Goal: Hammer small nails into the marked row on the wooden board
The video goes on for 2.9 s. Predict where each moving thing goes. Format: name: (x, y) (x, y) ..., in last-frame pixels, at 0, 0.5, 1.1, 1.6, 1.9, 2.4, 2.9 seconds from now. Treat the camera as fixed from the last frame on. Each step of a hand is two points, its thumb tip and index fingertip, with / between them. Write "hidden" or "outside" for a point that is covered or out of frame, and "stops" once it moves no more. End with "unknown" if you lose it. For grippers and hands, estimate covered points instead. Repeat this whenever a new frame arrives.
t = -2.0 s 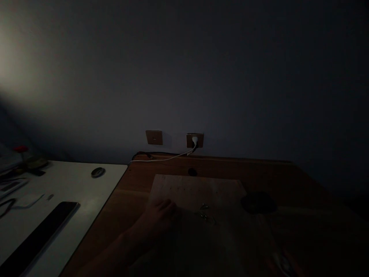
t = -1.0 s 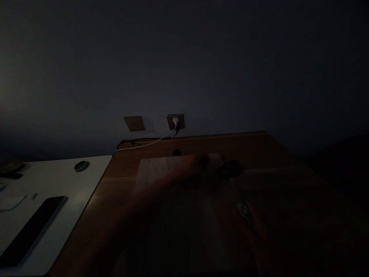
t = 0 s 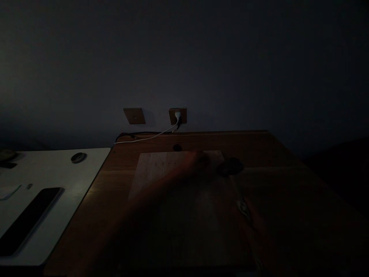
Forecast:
black-headed mallet with pale handle: (235, 185) (235, 185) (229, 172) (225, 172) (228, 177) (232, 184) (232, 186)
left hand: (205, 163)/(209, 161) (206, 163)/(208, 163) (206, 165)/(211, 153) (206, 163)/(211, 152) (205, 164)/(210, 152) (200, 178)/(202, 174) (198, 192)/(198, 192)
right hand: (234, 203)/(237, 196) (233, 203)/(237, 197) (227, 189)/(229, 181) (223, 188)/(225, 180) unknown

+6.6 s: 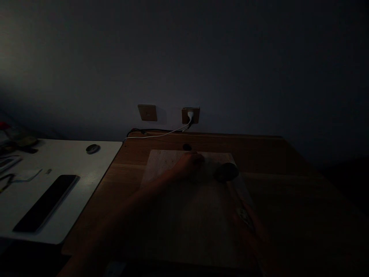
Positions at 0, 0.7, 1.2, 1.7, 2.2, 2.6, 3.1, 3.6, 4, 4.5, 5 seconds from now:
black-headed mallet with pale handle: (232, 190) (216, 171) (214, 172) (226, 188) (225, 188) (225, 187) (225, 187) (223, 185) (206, 169) (205, 171) (222, 189)
left hand: (199, 163)/(203, 163) (200, 164)/(202, 151) (200, 165)/(202, 151) (199, 186)/(202, 186) (194, 162)/(199, 161) (191, 161)/(195, 158) (190, 162)/(195, 160) (191, 162)/(196, 161) (190, 164)/(195, 152) (191, 165)/(193, 153) (188, 174)/(198, 172)
right hand: (234, 210)/(237, 199) (217, 186)/(217, 177) (216, 188)/(217, 179) (227, 206)/(231, 196) (227, 205)/(231, 197) (227, 205)/(232, 198) (228, 206)/(232, 196) (225, 202)/(227, 192) (208, 185)/(208, 177) (205, 185)/(206, 177) (229, 209)/(229, 198)

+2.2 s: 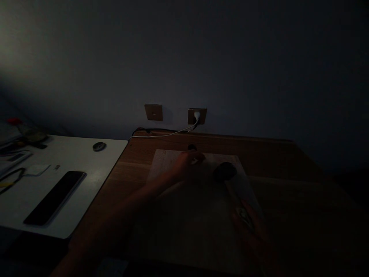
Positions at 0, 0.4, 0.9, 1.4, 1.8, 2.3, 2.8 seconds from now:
black-headed mallet with pale handle: (231, 191) (231, 191) (231, 190) (229, 188) (213, 171) (211, 173) (228, 192)
left hand: (200, 164)/(205, 163) (196, 162)/(201, 160) (196, 163)/(200, 162) (197, 163)/(201, 162) (195, 165)/(200, 153) (197, 166)/(199, 154) (193, 175)/(204, 174)
right hand: (234, 209)/(237, 201) (233, 209)/(237, 201) (234, 210)/(238, 200) (232, 205)/(233, 195) (214, 188)/(214, 179) (212, 188)/(212, 179) (235, 213)/(235, 202)

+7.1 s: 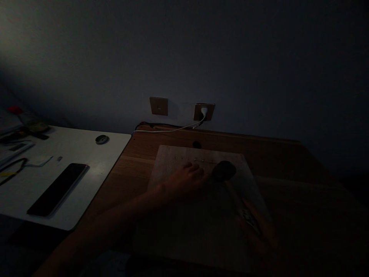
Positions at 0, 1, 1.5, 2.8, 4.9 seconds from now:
black-headed mallet with pale handle: (232, 191) (233, 192) (229, 190) (201, 166) hidden
left hand: (204, 183)/(207, 178) (184, 159)/(189, 157) (186, 161)/(190, 159) (188, 162)/(191, 149) (180, 159)/(185, 155)
right hand: (238, 211)/(237, 199) (238, 212)/(237, 200) (235, 210)/(233, 197) (203, 181)/(203, 172) unknown

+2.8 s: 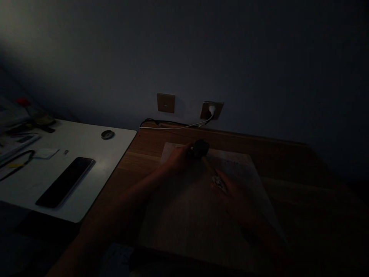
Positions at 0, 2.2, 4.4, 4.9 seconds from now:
black-headed mallet with pale handle: (208, 165) hidden (239, 187) (240, 187)
left hand: (193, 160)/(197, 147) (186, 157)/(191, 153) (209, 180)/(214, 180) (178, 155)/(181, 154)

